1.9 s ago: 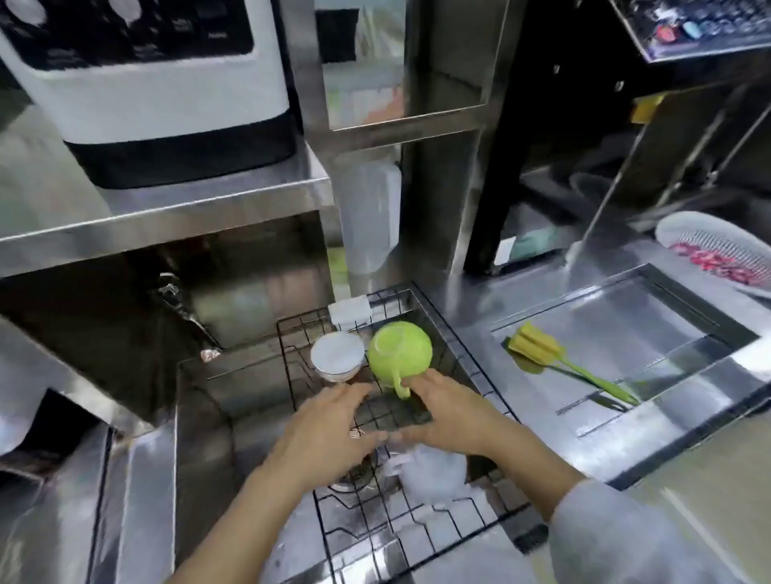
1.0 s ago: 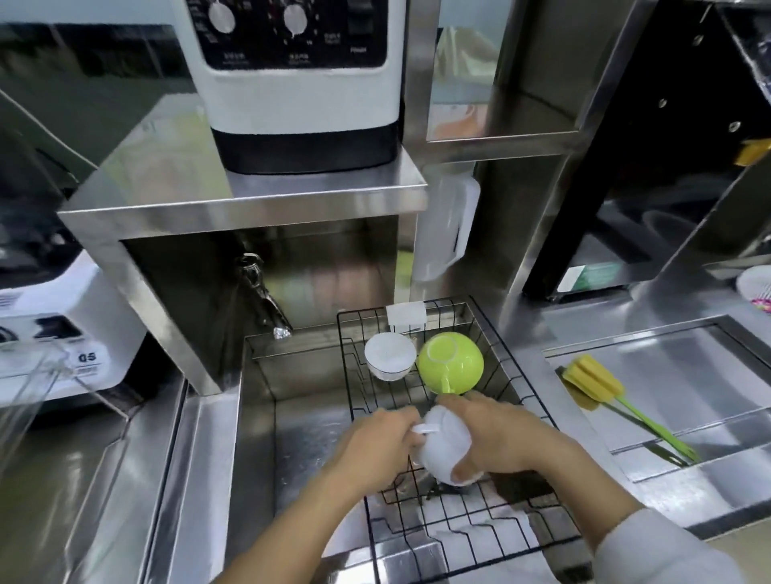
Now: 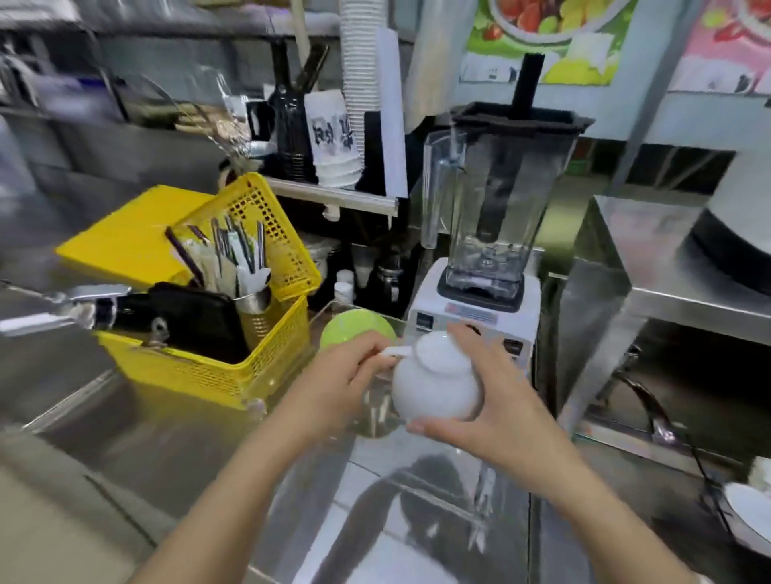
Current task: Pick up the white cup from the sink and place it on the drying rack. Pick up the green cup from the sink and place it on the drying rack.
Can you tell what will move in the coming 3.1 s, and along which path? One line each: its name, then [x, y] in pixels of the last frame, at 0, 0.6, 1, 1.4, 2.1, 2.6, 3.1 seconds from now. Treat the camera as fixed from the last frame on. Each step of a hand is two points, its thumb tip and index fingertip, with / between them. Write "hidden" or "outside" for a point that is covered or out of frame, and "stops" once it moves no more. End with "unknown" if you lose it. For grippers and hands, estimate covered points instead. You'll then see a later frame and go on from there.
plain white cup: [436, 383] [319, 393] [322, 397] [348, 399] hidden hidden hidden
left hand: [391, 353]/[398, 363] [290, 367]/[306, 370] [309, 351]/[312, 317] [539, 387]/[526, 347] outside outside outside
right hand: [406, 434]/[438, 327] [293, 430]/[338, 345] [321, 423]/[360, 332] [522, 411]/[560, 331] outside outside outside

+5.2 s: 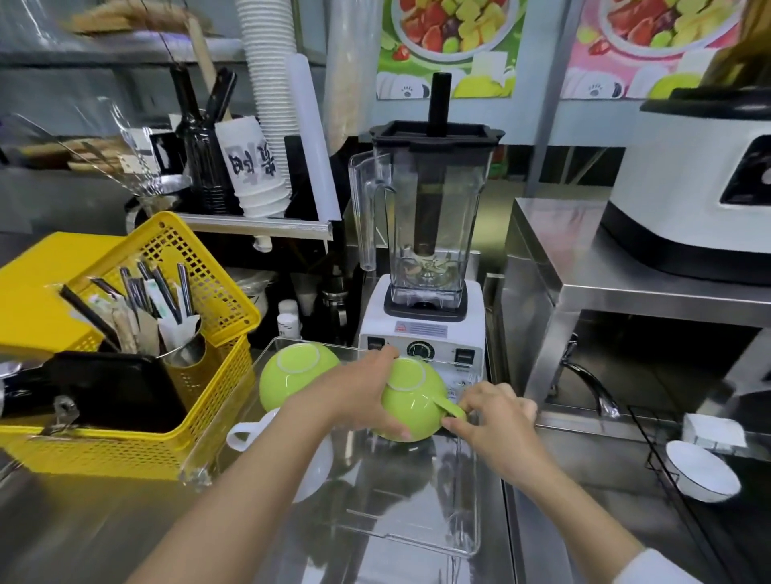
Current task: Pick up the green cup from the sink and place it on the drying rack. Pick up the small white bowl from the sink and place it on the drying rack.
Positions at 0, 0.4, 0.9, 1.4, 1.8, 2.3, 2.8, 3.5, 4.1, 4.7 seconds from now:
white bowl-shaped cup with logo and gold handle: [701, 471] [701, 471] [701, 471] [696, 469] [732, 479] [725, 416] [516, 400] [402, 464] [406, 475] [394, 480]
left hand: [411, 441]/[402, 359] [527, 377]/[512, 321] [714, 451]/[699, 421] [687, 486]/[694, 490] [730, 479]/[743, 487] [703, 375]/[731, 387] [533, 367]/[512, 345] [404, 430]/[398, 413] [395, 429]/[397, 421] [392, 377]/[390, 349]
right hand: [436, 413]/[456, 427] [504, 397]/[510, 376] [710, 456]/[717, 425] [741, 502]/[721, 488] [750, 490]/[741, 468] [735, 469]/[750, 360] [503, 463]/[525, 349] [374, 516]/[380, 429] [375, 529]/[384, 433] [458, 419]/[455, 407]

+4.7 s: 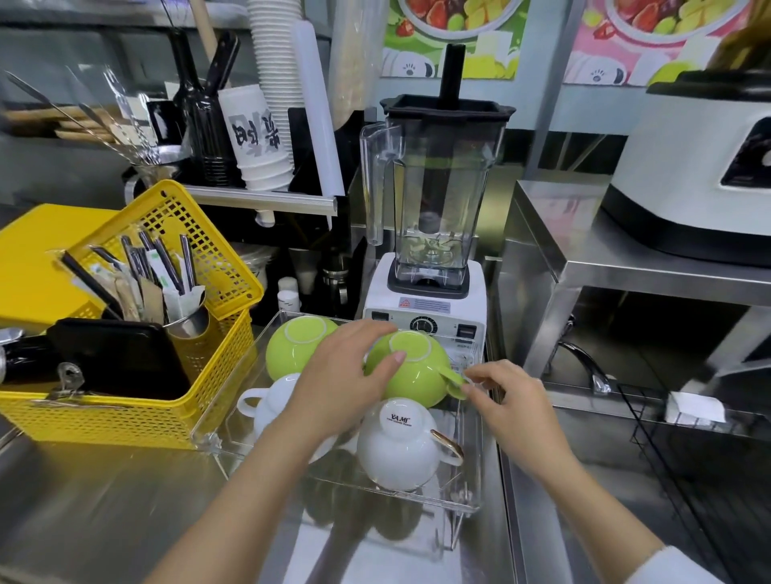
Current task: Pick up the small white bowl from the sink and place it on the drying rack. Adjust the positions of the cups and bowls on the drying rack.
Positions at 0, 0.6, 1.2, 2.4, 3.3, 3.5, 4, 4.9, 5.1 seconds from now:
plain white cup: [287, 413] [287, 413] [287, 413] [287, 413] [287, 413] [287, 413] [300, 412] [300, 351] [281, 362]
left hand: [401, 345]/[399, 318] [403, 352]/[405, 354] [405, 356]/[415, 342] [413, 407]/[424, 404] [390, 391]/[386, 364] [337, 396]/[325, 341] [326, 439]/[288, 354] [303, 386]/[298, 351] [259, 359]/[284, 332]
right hand: [462, 387]/[459, 376] [458, 378]/[456, 380] [464, 352]/[461, 360] [442, 450]/[443, 449] [449, 419]/[449, 396] [427, 407]/[427, 380] [293, 422]/[309, 366] [261, 366]/[330, 314] [263, 361]/[310, 330]

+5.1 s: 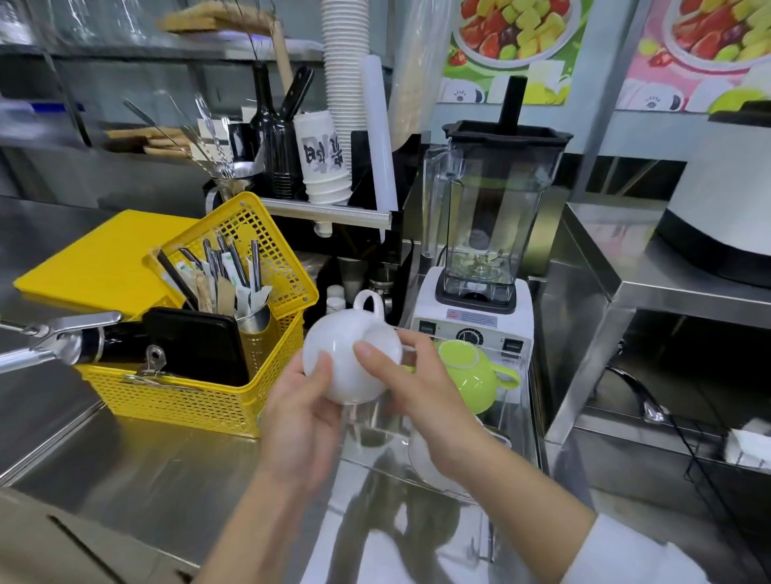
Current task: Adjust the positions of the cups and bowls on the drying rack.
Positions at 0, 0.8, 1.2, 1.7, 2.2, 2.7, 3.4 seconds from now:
plain white cup: [351, 355] [335, 390] [332, 401] [337, 407] [343, 410] stops
left hand: [333, 350]/[352, 330] [352, 422]/[354, 337] [342, 408]/[350, 363] [351, 411]/[356, 367] [335, 344]/[333, 323] [353, 352]/[359, 321] [352, 351]/[356, 330]
right hand: [343, 350]/[376, 329] [351, 395]/[369, 375] [367, 400]/[385, 409] [371, 401]/[388, 410] [396, 362]/[393, 373] [409, 352]/[417, 370] [425, 341]/[425, 354]

